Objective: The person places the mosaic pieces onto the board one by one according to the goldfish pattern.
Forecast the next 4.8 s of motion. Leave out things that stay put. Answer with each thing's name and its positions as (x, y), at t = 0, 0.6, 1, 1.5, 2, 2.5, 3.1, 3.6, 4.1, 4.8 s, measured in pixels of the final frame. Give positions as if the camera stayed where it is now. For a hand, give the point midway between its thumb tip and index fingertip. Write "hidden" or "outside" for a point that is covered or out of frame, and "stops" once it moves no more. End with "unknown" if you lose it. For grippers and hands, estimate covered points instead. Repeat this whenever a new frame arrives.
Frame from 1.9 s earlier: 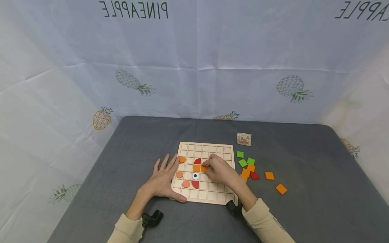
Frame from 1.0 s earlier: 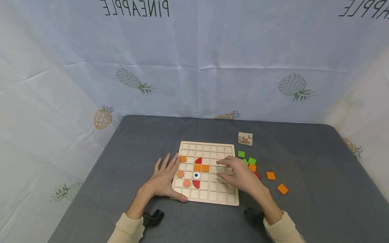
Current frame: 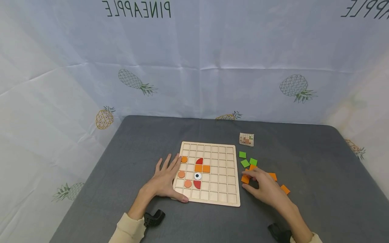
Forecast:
orange square tile: (246, 179) (245, 181) (245, 181) (245, 182) (246, 181) (246, 181) (239, 176) (217, 175) (207, 174) (206, 175)
right hand: (242, 183) (242, 184) (243, 186) (242, 187) (243, 185) (243, 186) (235, 180) (214, 179) (204, 178) (202, 180)

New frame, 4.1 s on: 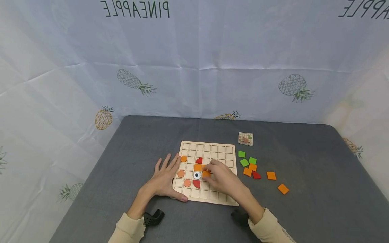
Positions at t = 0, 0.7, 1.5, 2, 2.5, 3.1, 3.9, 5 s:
right hand: (203, 178) (202, 179) (204, 180) (205, 180) (207, 178) (234, 177) (276, 187) (282, 191)

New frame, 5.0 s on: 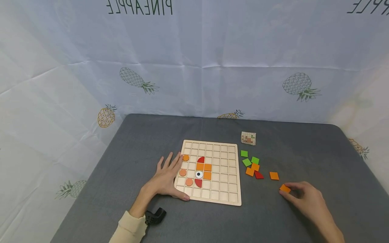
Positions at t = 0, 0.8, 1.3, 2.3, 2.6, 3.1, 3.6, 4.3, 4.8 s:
orange square tile: (285, 189) (280, 186) (269, 181) (231, 178) (216, 180) (208, 183) stops
right hand: (285, 192) (279, 189) (267, 185) (228, 181) (213, 184) (205, 187) stops

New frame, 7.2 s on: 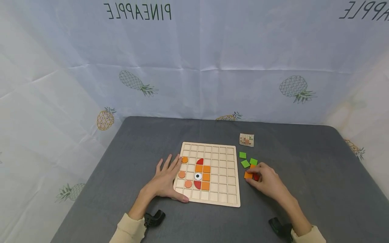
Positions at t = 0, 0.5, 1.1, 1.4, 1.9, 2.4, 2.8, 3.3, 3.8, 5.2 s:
orange square tile: (249, 175) (248, 177) (247, 178) (246, 177) (244, 175) (230, 168) (217, 167) (215, 169) stops
right hand: (247, 180) (246, 182) (243, 181) (243, 181) (241, 178) (227, 172) (214, 171) (212, 172) (212, 172) (216, 169)

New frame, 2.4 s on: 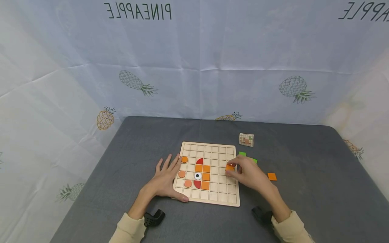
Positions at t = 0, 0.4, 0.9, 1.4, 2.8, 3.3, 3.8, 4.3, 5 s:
orange square tile: (230, 167) (217, 167) (215, 168) stops
right hand: (227, 171) (214, 170) (212, 172) (212, 172) (215, 169) (227, 169) (241, 168) (250, 170) (252, 172)

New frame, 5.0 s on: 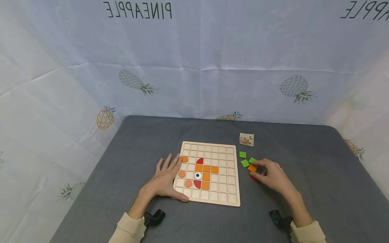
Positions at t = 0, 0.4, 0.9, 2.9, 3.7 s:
orange square tile: (253, 168) (252, 168) (253, 169) (240, 164) (218, 172)
right hand: (252, 172) (253, 172) (252, 173) (238, 169) (215, 176)

